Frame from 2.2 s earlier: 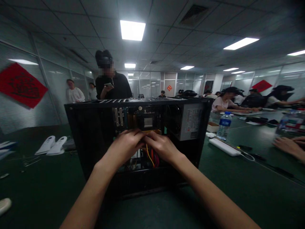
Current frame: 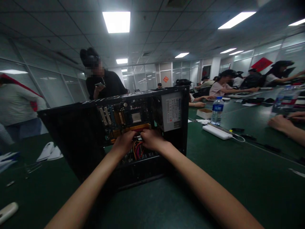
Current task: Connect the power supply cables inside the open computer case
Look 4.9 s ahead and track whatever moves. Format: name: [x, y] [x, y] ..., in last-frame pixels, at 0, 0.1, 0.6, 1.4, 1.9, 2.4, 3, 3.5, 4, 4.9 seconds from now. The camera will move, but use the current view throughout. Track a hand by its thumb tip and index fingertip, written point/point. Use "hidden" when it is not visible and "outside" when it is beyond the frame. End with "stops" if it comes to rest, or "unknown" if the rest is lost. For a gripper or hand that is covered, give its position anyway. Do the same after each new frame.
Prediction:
left hand: [135, 140]/[137, 136] [135, 140]/[136, 137] [135, 140]/[135, 141] [134, 140]/[134, 141] [135, 140]/[133, 141] [134, 140]/[134, 142] [136, 139]/[136, 140] [135, 139]/[137, 141] [136, 140]/[137, 141] [137, 150]/[139, 147]
right hand: [143, 143]/[142, 138] [142, 143]/[142, 139] [142, 142]/[139, 139] [142, 141]/[140, 137] [140, 139]/[140, 139] [141, 139]/[141, 138] [144, 138]/[143, 138] [145, 137]/[145, 139] [146, 137]/[146, 140] [137, 149]/[132, 141]

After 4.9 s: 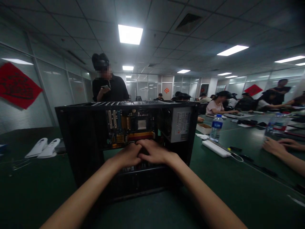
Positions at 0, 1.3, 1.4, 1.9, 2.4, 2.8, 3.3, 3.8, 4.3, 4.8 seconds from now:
multicolored power cable bundle with black connector: [142, 155] [146, 154] [146, 154] [145, 154] [138, 157] [149, 145] [148, 153] [152, 156] [153, 158] [147, 155]
left hand: [139, 158]/[141, 154] [140, 159]/[138, 162] [141, 157]/[140, 161] [142, 160]/[145, 154] [141, 157]/[141, 153] [140, 158]/[143, 134] [144, 155]/[148, 131] [146, 159]/[152, 134] [144, 158]/[151, 141] [138, 150]/[141, 142]
right hand: [140, 156]/[135, 147] [152, 168]/[149, 169] [151, 168]/[151, 169] [143, 134]/[143, 146] [137, 155]/[138, 159] [143, 152]/[145, 154] [145, 144]/[143, 146] [146, 146]/[140, 143] [145, 139]/[138, 139] [147, 145]/[139, 140]

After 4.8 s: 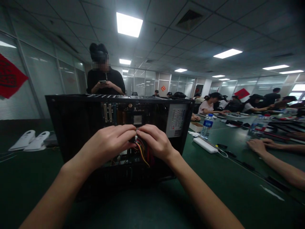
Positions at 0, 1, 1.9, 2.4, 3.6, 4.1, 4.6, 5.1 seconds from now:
multicolored power cable bundle with black connector: [142, 149] [137, 147] stops
left hand: [134, 143]/[136, 136] [134, 142]/[135, 142] [132, 143]/[133, 142] [133, 143]/[132, 141] [135, 141]/[133, 142] [134, 141]/[132, 142] [138, 144]/[133, 135] [137, 143]/[134, 137]
right hand: [143, 139]/[135, 134] [145, 143]/[141, 141] [144, 144]/[142, 143] [144, 146]/[142, 143] [143, 146]/[142, 143] [143, 147]/[142, 144] [143, 142]/[142, 140] [143, 143]/[141, 142]

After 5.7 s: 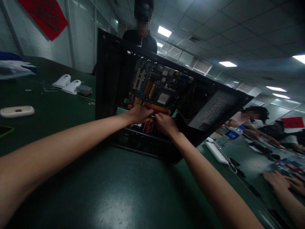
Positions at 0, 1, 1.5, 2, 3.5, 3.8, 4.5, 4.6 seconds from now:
right hand: [156, 120]/[156, 119] [156, 121]/[156, 120] [157, 119]/[157, 120] [157, 120]/[156, 119] [157, 119]/[157, 119] [154, 120]/[151, 112] [152, 125]/[147, 112] [152, 126]/[147, 113]

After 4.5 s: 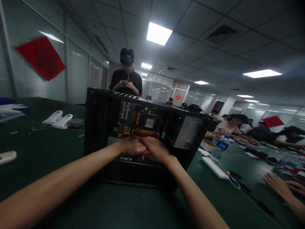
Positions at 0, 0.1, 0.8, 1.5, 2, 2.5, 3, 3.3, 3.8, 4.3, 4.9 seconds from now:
multicolored power cable bundle with black connector: [143, 155] [143, 155] [143, 154] [141, 126] [139, 134] [136, 145] [133, 141] [131, 145] [139, 144] [143, 150] [143, 146]
left hand: [146, 151]/[142, 150] [147, 152]/[142, 150] [143, 155]/[143, 152] [140, 129]/[141, 128] [128, 131]/[136, 130] [140, 140]/[141, 137] [131, 134]/[133, 132] [130, 134]/[138, 128] [138, 136]/[144, 130] [138, 144]/[139, 141] [131, 145]/[139, 149]
right hand: [145, 151]/[138, 139] [144, 152]/[138, 140] [143, 152]/[141, 148] [151, 119]/[145, 136] [143, 128]/[141, 140] [136, 142]/[133, 141] [138, 133]/[135, 132] [134, 143]/[133, 145] [154, 156]/[154, 154] [154, 153]/[149, 153] [146, 160]/[144, 159]

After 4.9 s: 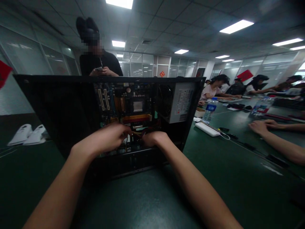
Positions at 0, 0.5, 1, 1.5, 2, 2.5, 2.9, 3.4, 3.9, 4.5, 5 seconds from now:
multicolored power cable bundle with black connector: [137, 134] [131, 137] [133, 139] [136, 138] [138, 136] [144, 129] [137, 131] [141, 128] [145, 126] [137, 127] [137, 128]
left hand: [122, 138]/[134, 138] [125, 140]/[131, 133] [123, 150]/[129, 140] [124, 149]/[129, 142] [126, 141]/[130, 143] [135, 133]/[140, 134] [130, 126]/[134, 123] [128, 141]/[136, 121] [126, 143]/[132, 132] [128, 129]/[127, 122] [127, 130]/[131, 102]
right hand: [145, 146]/[143, 145] [135, 140]/[140, 138] [132, 128]/[143, 134] [131, 123]/[137, 130] [135, 123]/[140, 130] [138, 111]/[139, 119] [129, 120]/[132, 131] [129, 119]/[133, 122] [135, 108]/[139, 109] [130, 114]/[135, 115] [125, 115]/[125, 109]

